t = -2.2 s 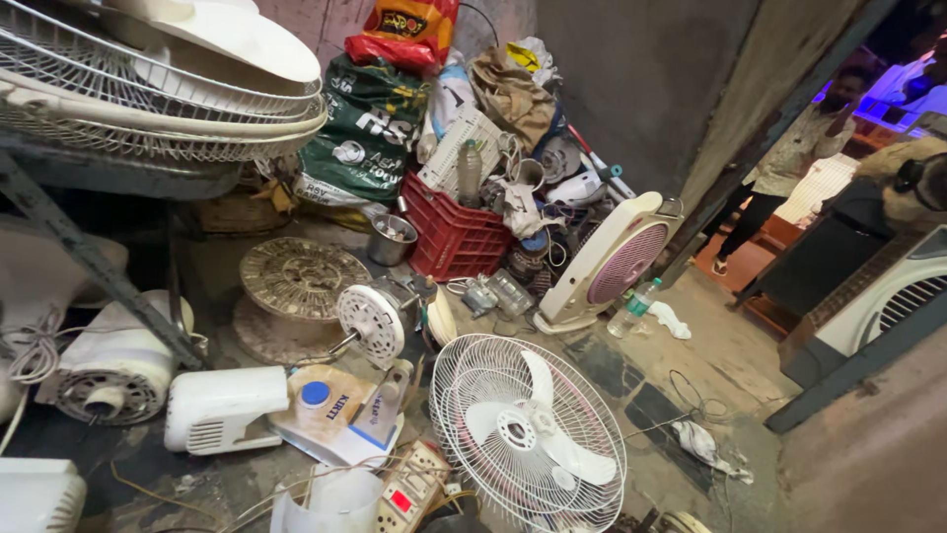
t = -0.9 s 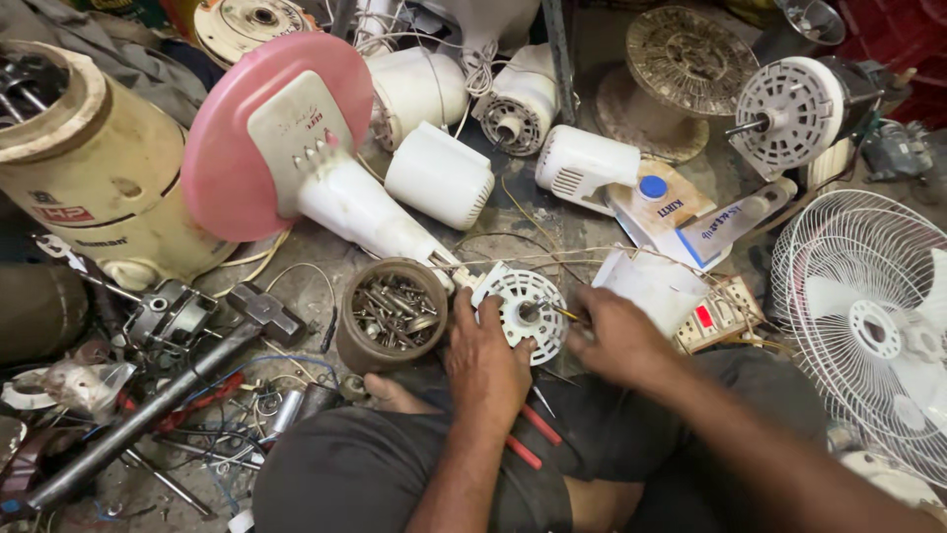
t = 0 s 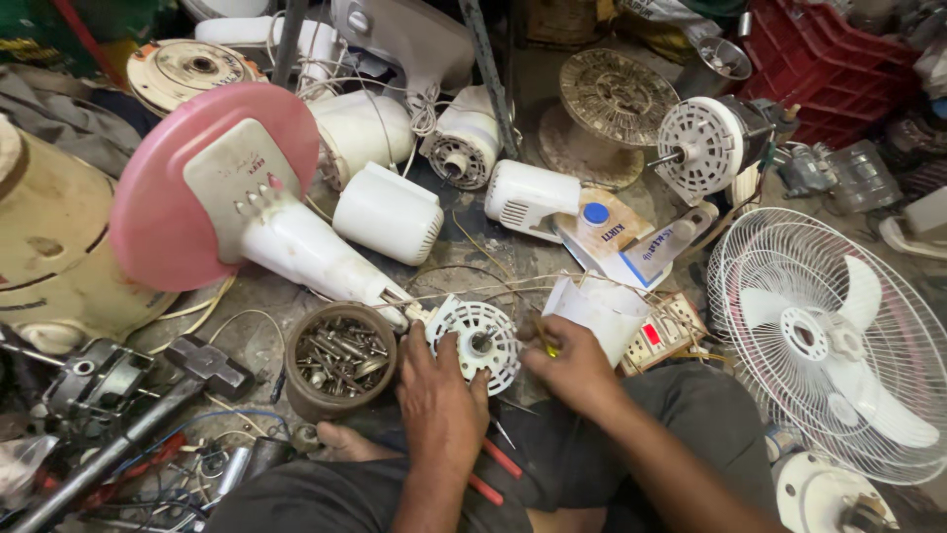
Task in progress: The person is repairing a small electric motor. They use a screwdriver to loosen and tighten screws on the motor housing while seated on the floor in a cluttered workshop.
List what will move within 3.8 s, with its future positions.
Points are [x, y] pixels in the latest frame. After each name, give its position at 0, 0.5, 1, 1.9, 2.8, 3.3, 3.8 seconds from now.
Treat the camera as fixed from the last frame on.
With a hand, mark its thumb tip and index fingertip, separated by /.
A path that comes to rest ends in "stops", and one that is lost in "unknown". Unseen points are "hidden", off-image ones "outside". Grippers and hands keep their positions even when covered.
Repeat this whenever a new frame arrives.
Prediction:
round brown jar of screws: [340, 360] [340, 360] [340, 360] [315, 362] [291, 395] [294, 381] [284, 387]
small yellow-handled screwdriver: [546, 343] [564, 344] [512, 353] [397, 375] [389, 385] stops
left hand: [484, 376]/[450, 330] [482, 383]/[468, 350] [522, 401]/[513, 388] [258, 355]/[245, 327] [233, 425]/[206, 375] [334, 406]/[318, 393] [311, 435]/[301, 422]
right hand: [524, 353]/[522, 335] [538, 356]/[532, 347] [548, 379]/[536, 351] [364, 396]/[375, 340] [354, 425]/[349, 359] [353, 427]/[345, 360] [352, 430]/[348, 367]

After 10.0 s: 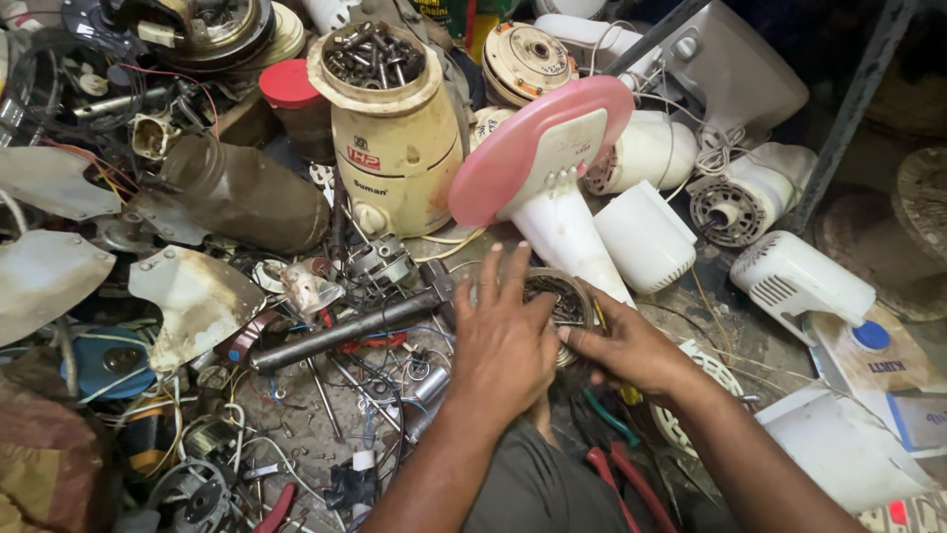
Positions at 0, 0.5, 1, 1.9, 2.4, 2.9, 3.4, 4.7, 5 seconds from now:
small yellow-handled screwdriver: [605, 332] [598, 323] [597, 317] [581, 320] stops
left hand: [547, 329]/[547, 300] [540, 317]/[540, 300] [546, 313]/[550, 285] [557, 343]/[562, 298] [555, 325]/[554, 299] [554, 326]/[562, 299] [533, 308]/[536, 278] [521, 312]/[532, 284] [518, 303]/[520, 278]

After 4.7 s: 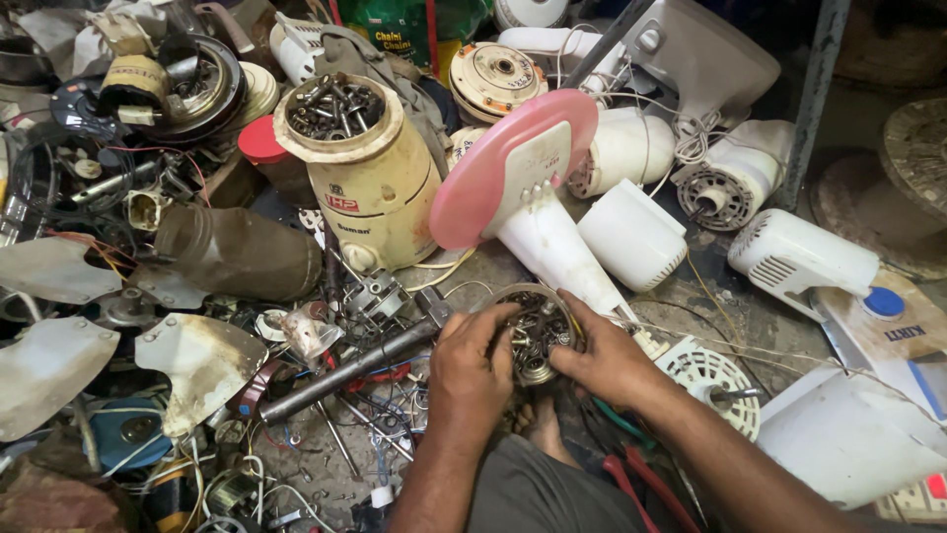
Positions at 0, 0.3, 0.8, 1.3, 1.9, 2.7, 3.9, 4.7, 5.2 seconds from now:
round brown jar of screws: [531, 333] [529, 333] [386, 363] [316, 405] [528, 330] [521, 329] [533, 322] stops
long thin metal screw: hidden hidden hidden hidden hidden hidden hidden [495, 311] [493, 330]
left hand: [503, 335]/[509, 307] [500, 326]/[499, 302] [356, 360]/[355, 326] [303, 327]/[286, 313] [467, 309]/[462, 303] [489, 323]/[492, 308] [527, 341]/[525, 342] [476, 322]/[478, 312] [487, 324]/[479, 335]
right hand: [553, 355]/[564, 292] [552, 356]/[563, 294] [431, 408]/[438, 325] [444, 397]/[447, 330] [552, 348]/[562, 287] [533, 356]/[554, 295] [552, 365]/[556, 289] [560, 353]/[568, 288] [554, 352]/[563, 284]

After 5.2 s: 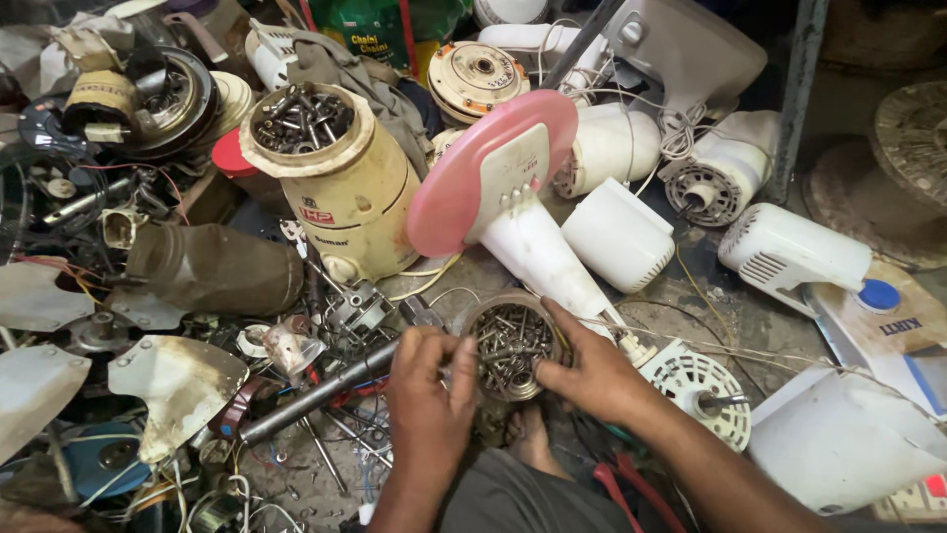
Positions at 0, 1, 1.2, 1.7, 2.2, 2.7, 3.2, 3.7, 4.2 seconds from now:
round brown jar of screws: [512, 345] [511, 346] [510, 346] [512, 343] [526, 347] [522, 336] [518, 336] [510, 340] [469, 360]
left hand: [464, 346]/[456, 358] [493, 368]/[496, 343] [483, 366]/[485, 343] [497, 343]/[495, 320] [508, 354]/[506, 335] [492, 350]/[497, 324] [491, 348]/[495, 325] [468, 329]/[455, 296] [433, 361]/[430, 330]
right hand: [538, 370]/[547, 297] [531, 380]/[540, 300] [534, 375]/[542, 302] [530, 372]/[541, 303] [541, 372]/[543, 304] [544, 355]/[541, 296] [542, 357]/[539, 294] [536, 356]/[535, 292] [491, 368]/[490, 296]

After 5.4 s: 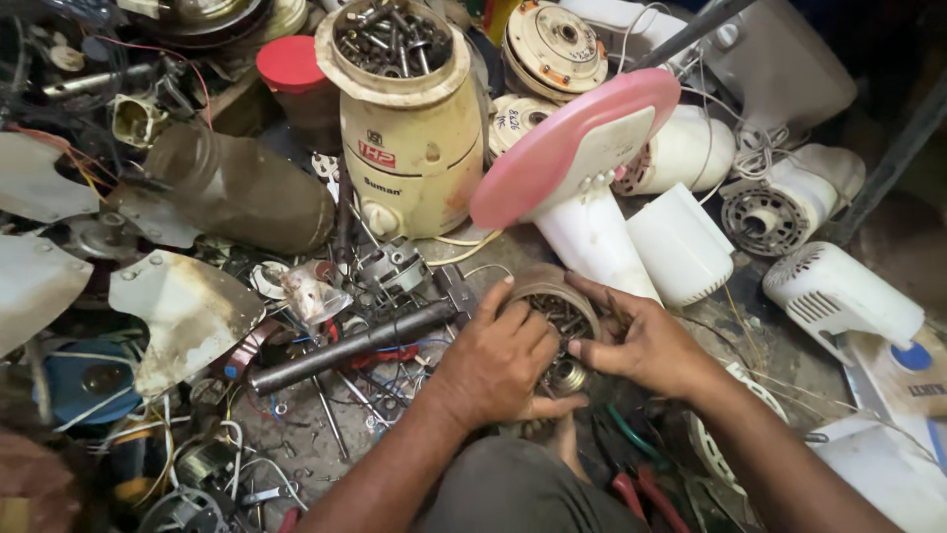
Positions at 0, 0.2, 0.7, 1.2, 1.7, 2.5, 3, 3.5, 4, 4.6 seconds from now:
small yellow-handled screwdriver: [613, 323] [616, 325] [620, 327] [617, 326] [622, 323] [618, 319] [625, 321] [625, 331] [624, 328] [642, 338]
left hand: [580, 404]/[548, 338] [584, 405]/[553, 336] [582, 411]/[568, 330] [581, 403]/[572, 348] [577, 404]/[564, 343] [547, 314]/[540, 298] [522, 329]/[534, 287] [568, 360]/[565, 328] [598, 387]/[572, 352] [609, 394]/[583, 362]
right hand: [577, 355]/[571, 284] [581, 350]/[571, 281] [582, 354]/[574, 283] [583, 356]/[573, 287] [577, 359]/[575, 287] [573, 339]/[578, 283] [577, 346]/[580, 284] [581, 367]/[577, 290] [582, 349]/[582, 293] [603, 361]/[594, 301]

